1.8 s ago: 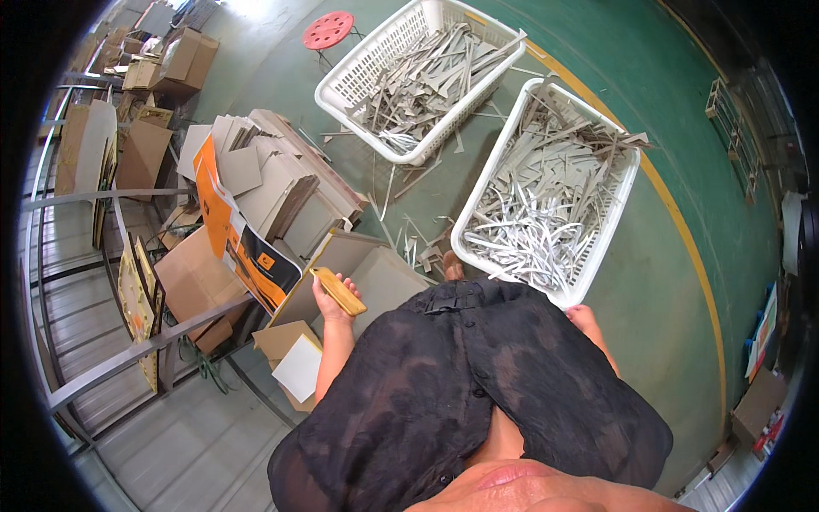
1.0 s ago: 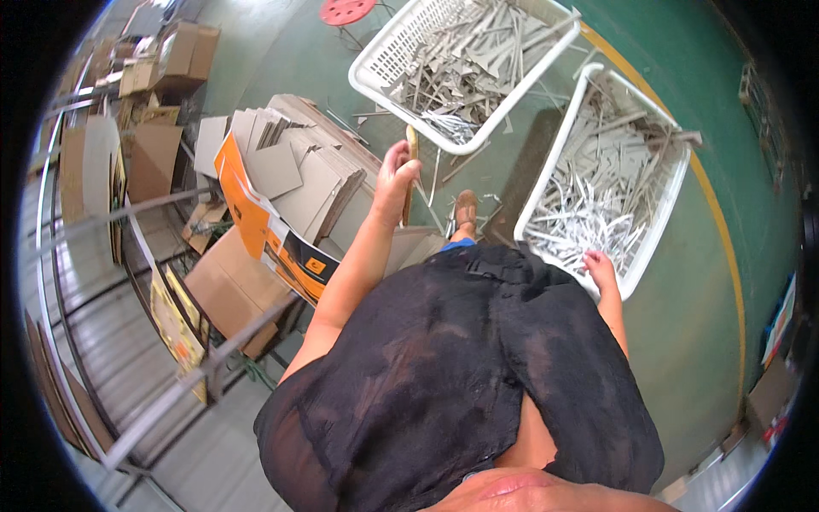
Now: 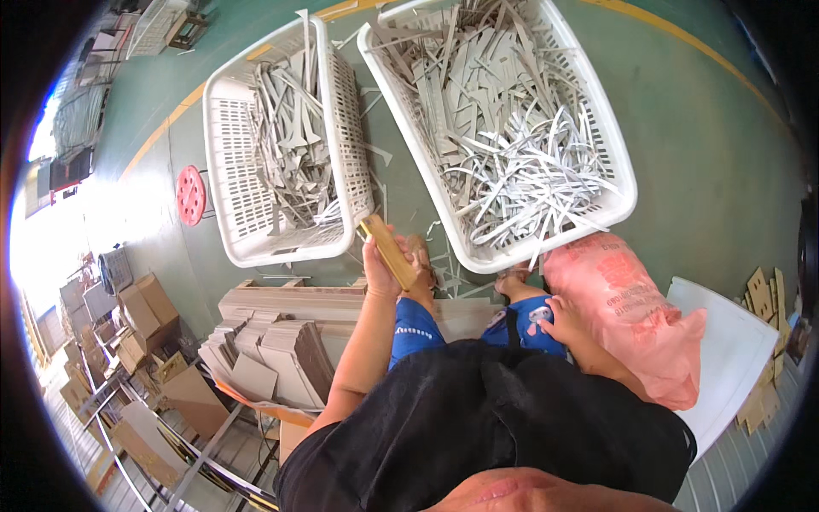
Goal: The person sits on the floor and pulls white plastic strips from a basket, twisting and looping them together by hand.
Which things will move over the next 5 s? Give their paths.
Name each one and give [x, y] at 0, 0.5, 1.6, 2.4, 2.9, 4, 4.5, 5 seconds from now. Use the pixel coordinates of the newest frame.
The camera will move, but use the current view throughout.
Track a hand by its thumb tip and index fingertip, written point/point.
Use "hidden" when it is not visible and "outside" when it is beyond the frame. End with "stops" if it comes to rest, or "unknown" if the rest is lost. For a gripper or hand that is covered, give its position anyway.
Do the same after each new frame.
smartphone with yellow case: [389, 251] [416, 216] [346, 313] [346, 351] stops
white basket of white and grey strips: [502, 128] [502, 128] [502, 128] [502, 128] [507, 160] [480, 202] stops
left hand: [370, 235]/[392, 227] [386, 213]/[415, 197] [359, 293]/[335, 272] [340, 312]/[323, 307] [477, 233]/[460, 224] [401, 294]/[394, 281] [418, 346]/[417, 343] [392, 214]/[404, 214]
right hand: [540, 325]/[549, 303] [551, 328]/[545, 309] [563, 286]/[560, 275] [536, 261]/[537, 241] [512, 239]/[504, 234] [554, 287]/[559, 279] [542, 349]/[545, 345] [490, 243]/[493, 234]

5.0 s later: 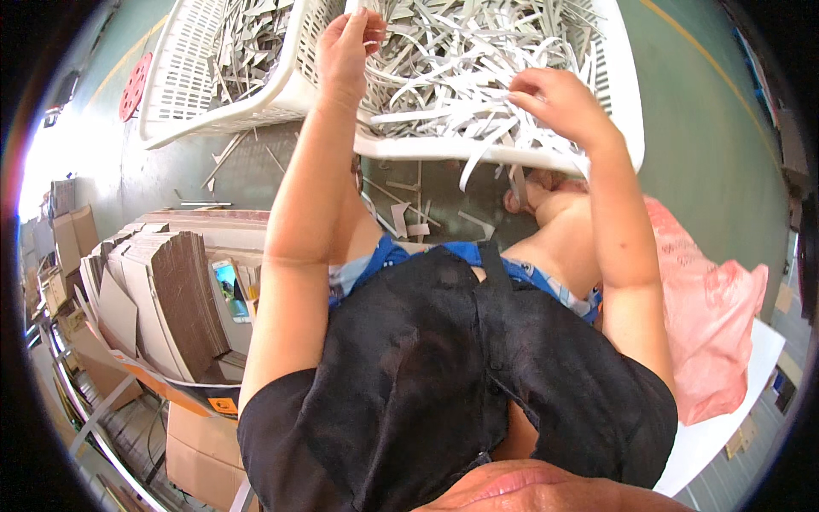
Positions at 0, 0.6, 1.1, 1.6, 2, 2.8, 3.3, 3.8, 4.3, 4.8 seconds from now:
long white plastic strip: hidden [404, 74] [473, 94] [440, 71] [425, 70] [410, 88] [414, 84] [425, 86] [397, 90] [412, 88]
left hand: [357, 13]/[375, 22] [348, 22]/[368, 30] [480, 59]/[493, 68] [442, 40]/[453, 44] [426, 34]/[442, 41] [398, 35]/[406, 41] [389, 30]/[404, 35] [402, 28]/[417, 35] [387, 31]/[406, 41] [388, 33]/[404, 40]
right hand: [510, 100]/[513, 93] [438, 86]/[440, 85] [505, 98]/[506, 87] [522, 218]/[514, 197] [511, 249]/[501, 230] [456, 258]/[448, 240] [442, 255]/[434, 237] [442, 253]/[435, 236] [440, 256]/[434, 240] [469, 260]/[463, 243]

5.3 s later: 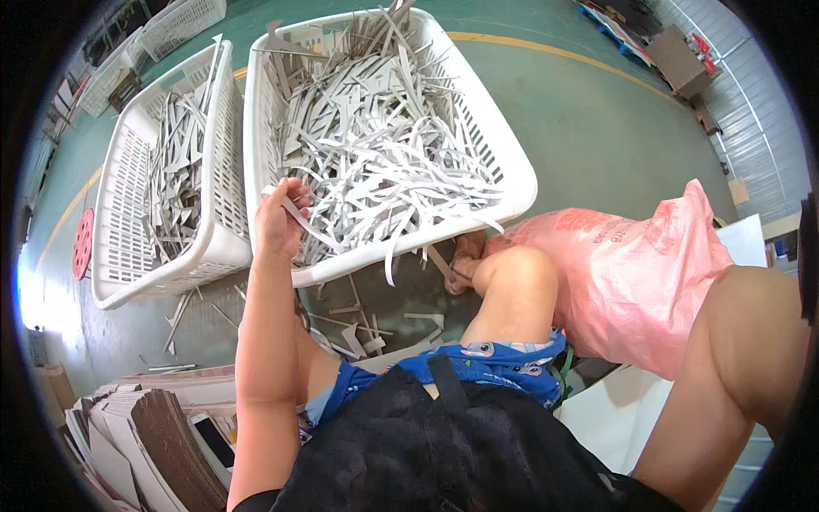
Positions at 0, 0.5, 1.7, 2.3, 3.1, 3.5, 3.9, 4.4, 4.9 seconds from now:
long white plastic strip: [307, 225] [320, 189] [365, 158] [353, 121] [384, 136] [376, 157] [336, 149] [329, 144] [336, 139]
left hand: [288, 172]/[300, 176] [310, 164]/[327, 157] [310, 132]/[330, 126] [182, 176]/[193, 160] [320, 141]/[291, 126] [371, 163]/[374, 164] [344, 151]/[348, 144] [340, 148]/[344, 136] [351, 155]/[356, 135]
right hand: [446, 338]/[437, 326] [624, 156]/[577, 125] [397, 136]/[398, 122] [505, 97]/[515, 82] [414, 128]/[405, 126] [382, 150]/[372, 138] [353, 155]/[365, 143] [349, 151]/[346, 168] [346, 143]/[337, 145]

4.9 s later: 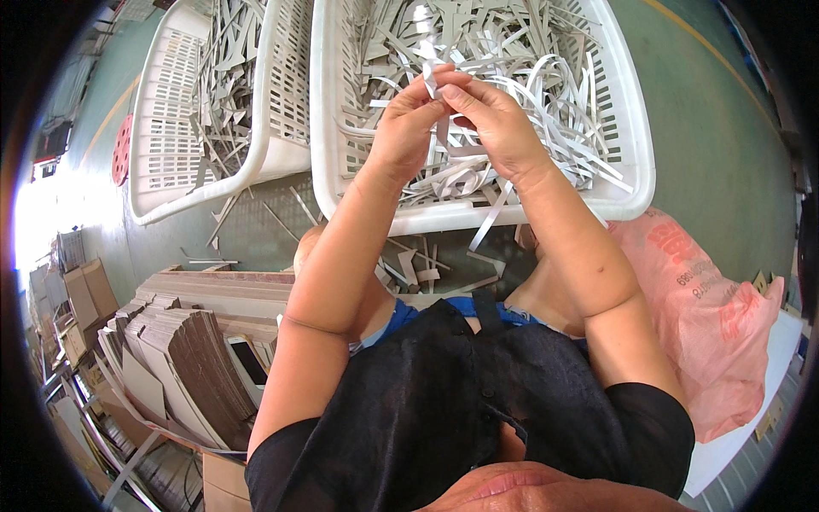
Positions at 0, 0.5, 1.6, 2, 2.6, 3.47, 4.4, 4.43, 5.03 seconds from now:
long white plastic strip: [431, 77] [430, 90] [422, 85] [428, 86] [437, 79] [441, 82] [420, 77] [427, 76] [443, 89]
left hand: [449, 99]/[458, 75] [438, 93]/[446, 84] [438, 94]/[441, 83] [423, 87]/[428, 82] [443, 96]/[439, 86] [437, 90]/[440, 79] [396, 76]/[392, 68] [397, 77]/[393, 70] [423, 83]/[419, 69]
right hand: [446, 89]/[432, 85] [452, 95]/[456, 97] [459, 99]/[463, 95] [458, 113]/[448, 91] [460, 94]/[465, 82] [460, 98]/[465, 93] [515, 103]/[502, 88] [513, 96]/[499, 78] [442, 107]/[439, 95]

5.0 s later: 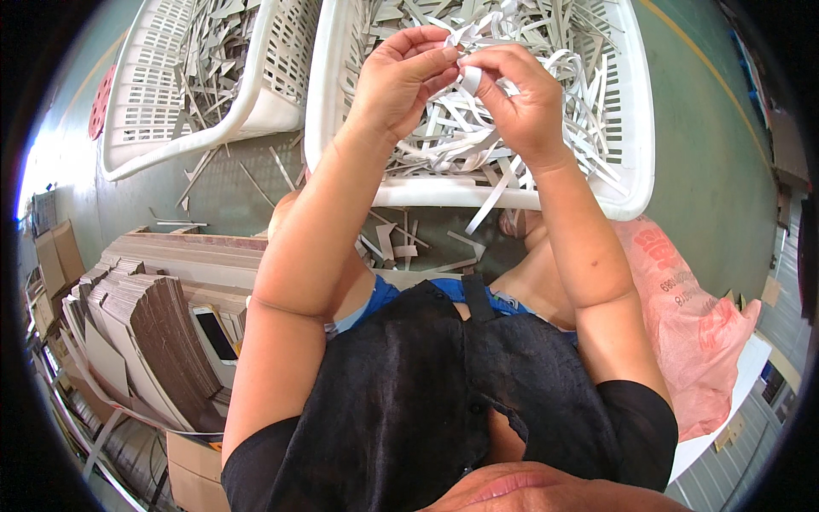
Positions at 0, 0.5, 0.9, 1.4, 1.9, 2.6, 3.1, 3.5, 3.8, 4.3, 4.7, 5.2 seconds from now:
long white plastic strip: [468, 58] [479, 55] [475, 57] [486, 56] [470, 51] [444, 49] [474, 66] [476, 66] [480, 61] [473, 71] [482, 70] [487, 66]
left hand: [447, 48]/[443, 33] [465, 60]/[455, 37] [455, 54]/[449, 37] [472, 64]/[463, 40] [426, 40]/[423, 27] [420, 38]/[416, 23] [457, 62]/[467, 47] [457, 52]/[454, 30] [464, 60]/[457, 35] [450, 62]/[451, 38] [455, 64]/[459, 41] [471, 70]/[468, 44]
right hand: [465, 75]/[465, 63] [482, 58]/[480, 51] [480, 70]/[479, 57] [490, 59]/[483, 64] [520, 60]/[528, 64] [739, 147]/[731, 140] [483, 87]/[470, 77] [484, 74]/[478, 62] [480, 64]/[488, 66] [482, 84]/[470, 64] [489, 76]/[485, 68] [483, 70]/[488, 80]

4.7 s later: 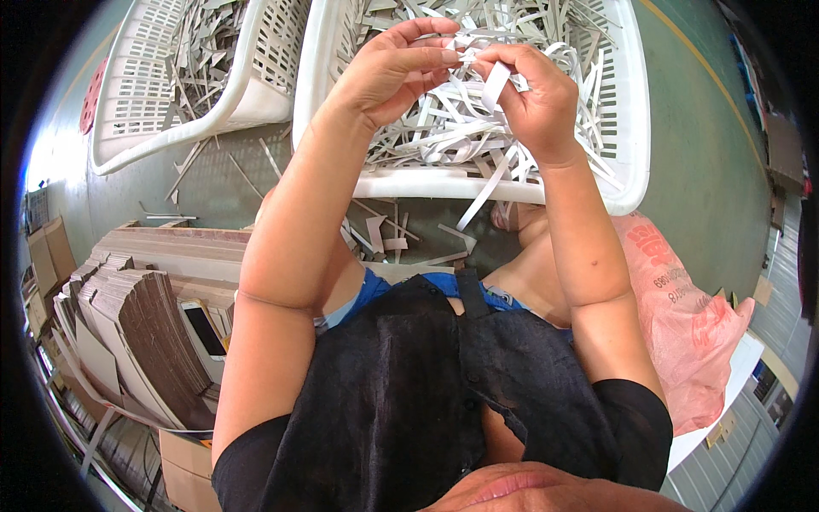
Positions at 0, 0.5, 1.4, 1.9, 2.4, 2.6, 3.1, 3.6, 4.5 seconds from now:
long white plastic strip: [479, 60] [483, 56] [452, 56] [429, 34] [456, 44] [451, 52] [468, 52] [480, 54] [472, 65]
left hand: [451, 53]/[455, 31] [466, 60]/[465, 34] [429, 44]/[428, 20] [394, 30]/[392, 12] [436, 44]/[442, 30] [431, 43]/[441, 29] [439, 43]/[434, 21] [462, 59]/[453, 29] [453, 65]/[461, 43]
right hand: [486, 66]/[481, 57] [479, 60]/[484, 70] [477, 84]/[466, 71] [555, 54]/[558, 43] [476, 69]/[455, 57] [466, 72]/[449, 58] [465, 62]/[472, 52] [488, 54]/[490, 45] [485, 86]/[485, 73]

